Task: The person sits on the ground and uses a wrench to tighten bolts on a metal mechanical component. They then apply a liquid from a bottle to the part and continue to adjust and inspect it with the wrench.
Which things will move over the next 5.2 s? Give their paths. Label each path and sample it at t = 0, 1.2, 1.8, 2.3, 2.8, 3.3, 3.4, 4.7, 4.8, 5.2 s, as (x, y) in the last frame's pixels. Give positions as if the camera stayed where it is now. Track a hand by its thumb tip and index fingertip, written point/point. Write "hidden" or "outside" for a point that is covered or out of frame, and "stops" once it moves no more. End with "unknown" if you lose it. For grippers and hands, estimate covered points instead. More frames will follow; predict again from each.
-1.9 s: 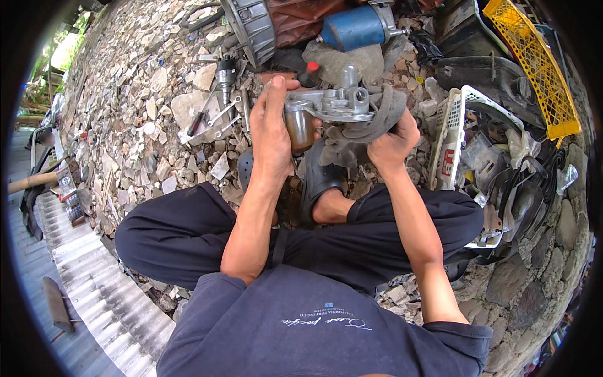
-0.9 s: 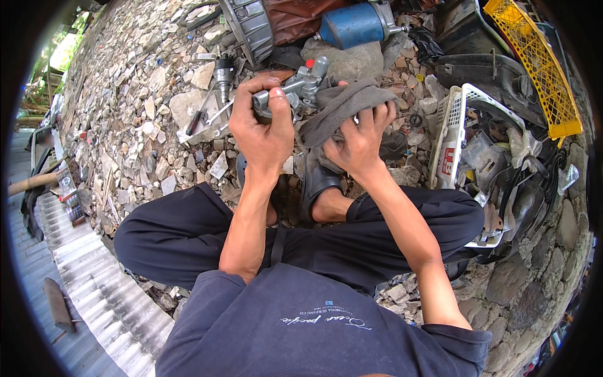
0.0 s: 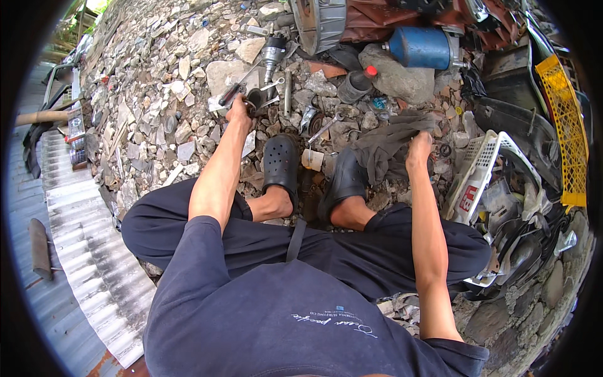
dark grey rag: (391, 141) (394, 118) (452, 136) (435, 137) (468, 151) stops
metal fuel pump body with lever and diaphragm: (311, 120) (311, 120) (311, 120) (311, 120) (307, 123) (317, 123) (327, 117) (420, 107) (419, 108) (425, 115)
thin metal-handled brush: hidden hidden (383, 169) (383, 169) (383, 163) (386, 163) (387, 161) (445, 144) stops
left hand: (243, 95)/(243, 100) (267, 101)/(252, 92) (298, 106)/(294, 95) (310, 107)/(298, 112) (308, 111)/(305, 116) (324, 115)/(304, 106) (327, 103)/(314, 102) (383, 79)/(377, 82) (386, 83)/(382, 85) (392, 91)/(390, 92)
right hand: (425, 123)/(414, 124) (452, 117)/(435, 104) (524, 161)/(523, 139) (435, 128)/(429, 128) (381, 168)/(383, 167) (380, 171)/(383, 169) (382, 164)/(386, 165) (386, 132)/(429, 93) (387, 131)/(429, 95) (396, 127)/(429, 96)

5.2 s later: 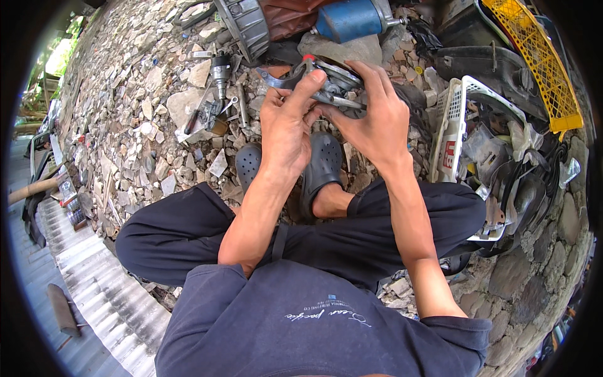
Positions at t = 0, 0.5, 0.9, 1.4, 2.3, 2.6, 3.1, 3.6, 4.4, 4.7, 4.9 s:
metal fuel pump body with lever and diaphragm: (330, 84) (337, 90) (337, 85) (343, 97) (364, 110) (360, 110) (342, 115) (344, 113) (337, 99) (340, 102) (325, 108)
thin metal-handled brush: (349, 104) (361, 118) (362, 120) (373, 140) (389, 143) (390, 142) (381, 144) (386, 139) (379, 126) (371, 115) (406, 101)
left hand: (309, 73)/(312, 75) (318, 78)/(308, 83) (328, 83)/(305, 74) (369, 126)/(312, 99) (375, 171)/(330, 111) (357, 171)/(321, 112) (324, 150)/(324, 57) (319, 154)/(293, 49) (286, 117)/(313, 57) (302, 75)/(330, 78) (276, 77)/(342, 88)
right hand: (331, 106)/(352, 63) (338, 110)/(353, 69) (334, 106)/(358, 65) (346, 103)/(364, 63) (350, 109)/(370, 68) (348, 111)/(367, 69) (342, 123)/(347, 78) (341, 122)/(346, 75) (336, 120)/(349, 73) (332, 119)/(345, 82) (356, 94)/(347, 93)

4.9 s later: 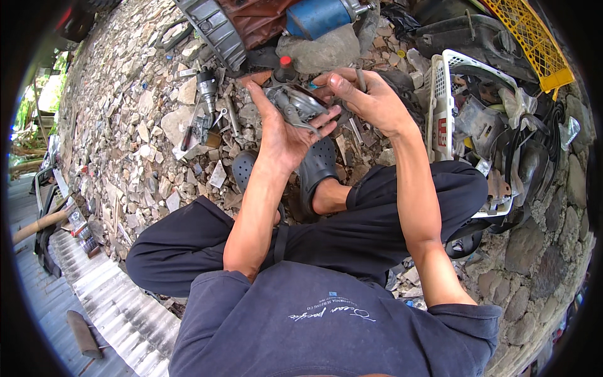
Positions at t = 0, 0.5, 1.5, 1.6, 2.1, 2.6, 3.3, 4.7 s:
metal fuel pump body with lever and diaphragm: (296, 105) (271, 95) (265, 94) (261, 95) (260, 98) (256, 106) (252, 109) (258, 107)
thin metal-handled brush: (362, 81) (331, 115) (323, 123) (321, 120) (320, 131) (324, 141) (311, 146) (333, 130)
left hand: (250, 84)/(317, 84) (208, 109)/(266, 70) (209, 95)/(243, 74) (208, 97)/(241, 75) (210, 95)/(236, 82) (213, 97)/(232, 82) (202, 95)/(225, 86) (183, 99)/(234, 76)
right hand: (324, 86)/(320, 87) (304, 143)/(303, 79) (297, 122)/(299, 71) (293, 113)/(306, 69) (285, 119)/(302, 86) (283, 130)/(295, 93) (281, 137)/(288, 101) (295, 118)/(297, 99)

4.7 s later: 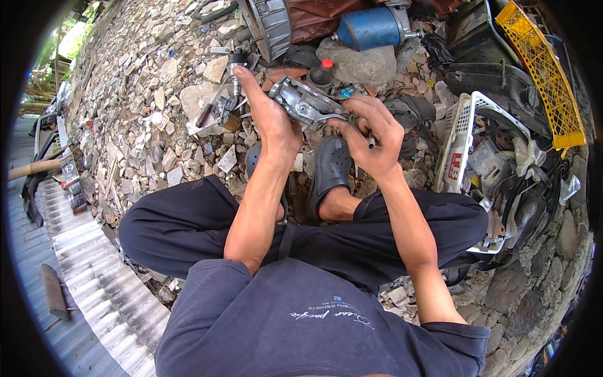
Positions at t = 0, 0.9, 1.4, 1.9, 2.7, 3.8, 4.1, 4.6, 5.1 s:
metal fuel pump body with lever and diaphragm: (305, 102) (314, 96) (322, 90) (330, 91) (344, 92) (366, 108) (363, 108) (361, 109) (366, 114)
thin metal-handled brush: (372, 142) (388, 141) (393, 121) (396, 109) (398, 99) (428, 101) (431, 106) (433, 138) (433, 142)
left hand: (231, 72)/(287, 65) (218, 93)/(296, 75) (243, 59)/(308, 73) (268, 61)/(319, 80) (289, 66)/(333, 87) (324, 70)/(337, 119) (321, 70)/(333, 119) (328, 75)/(319, 130) (331, 91)/(373, 134)
right hand: (337, 122)/(346, 104) (348, 119)/(360, 101) (351, 114)/(363, 88) (355, 102)/(363, 90) (371, 89)/(376, 83) (408, 83)/(403, 109) (407, 84)/(407, 119) (374, 146)/(405, 73) (373, 138)/(395, 87)

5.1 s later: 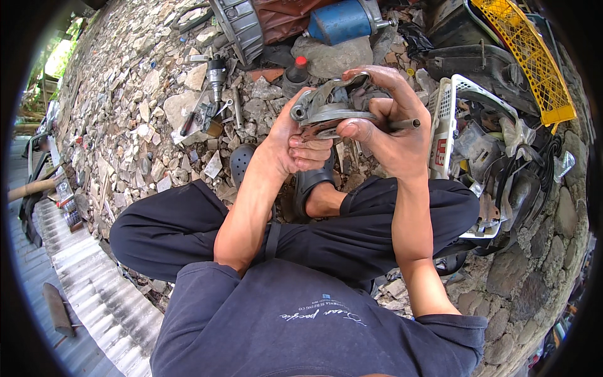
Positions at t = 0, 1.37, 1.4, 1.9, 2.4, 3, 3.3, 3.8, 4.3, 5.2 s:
metal fuel pump body with lever and diaphragm: (334, 105) (312, 103) (311, 102) (323, 89) (317, 87) (338, 102) (329, 96) (296, 85) (292, 89) (281, 85)
thin metal-handled brush: (403, 124) (363, 163) (355, 164) (344, 158) (417, 123) (383, 86) (410, 108) (381, 123) (362, 126) (341, 126)
left hand: (301, 87)/(345, 124) (277, 55)/(320, 80) (278, 56)/(322, 80) (312, 92)/(315, 71) (313, 110)/(315, 63) (303, 81)/(348, 96) (300, 75)/(344, 85) (275, 61)/(300, 60) (267, 53)/(294, 59) (246, 62)/(274, 58)
right hand: (339, 127)/(358, 73) (324, 140)/(326, 101) (319, 140)/(320, 105) (327, 128)/(315, 106) (384, 80)/(378, 68) (357, 70)/(356, 91) (432, 65)/(402, 62) (353, 108)/(356, 99) (324, 113)/(326, 98) (312, 111)/(308, 98)

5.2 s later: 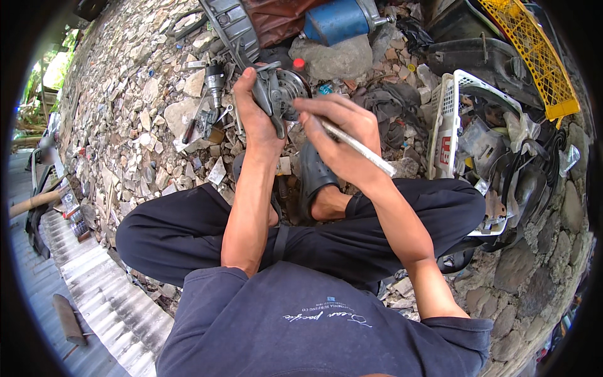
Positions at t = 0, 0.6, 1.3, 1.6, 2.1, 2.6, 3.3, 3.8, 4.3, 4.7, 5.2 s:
metal fuel pump body with lever and diaphragm: (278, 92) (285, 73) (311, 72) (315, 79) (323, 101) (304, 101) (303, 111) (312, 107) (319, 103) (313, 99) (332, 86)
thin metal-handled brush: (341, 135) (407, 111) (394, 112) (391, 123) (399, 137) (399, 137) (398, 137) (398, 128) (395, 119) (391, 127) (398, 125)
left hand: (240, 71)/(270, 65) (253, 51)/(284, 48) (266, 55)/(319, 32) (237, 53)/(318, 35) (215, 65)/(311, 33) (182, 101)/(300, 39) (191, 159)/(311, 63) (235, 150)/(326, 58) (239, 112)/(332, 60) (201, 102)/(313, 60) (257, 39)/(334, 44)
right hand: (311, 120)/(306, 107) (369, 88)/(366, 77) (342, 104)/(355, 71) (337, 112)/(363, 76) (351, 128)/(372, 99) (348, 133)/(374, 106) (349, 135)/(373, 106) (347, 142)/(381, 82) (354, 130)/(377, 71) (349, 125)/(371, 74) (373, 95)/(375, 70)

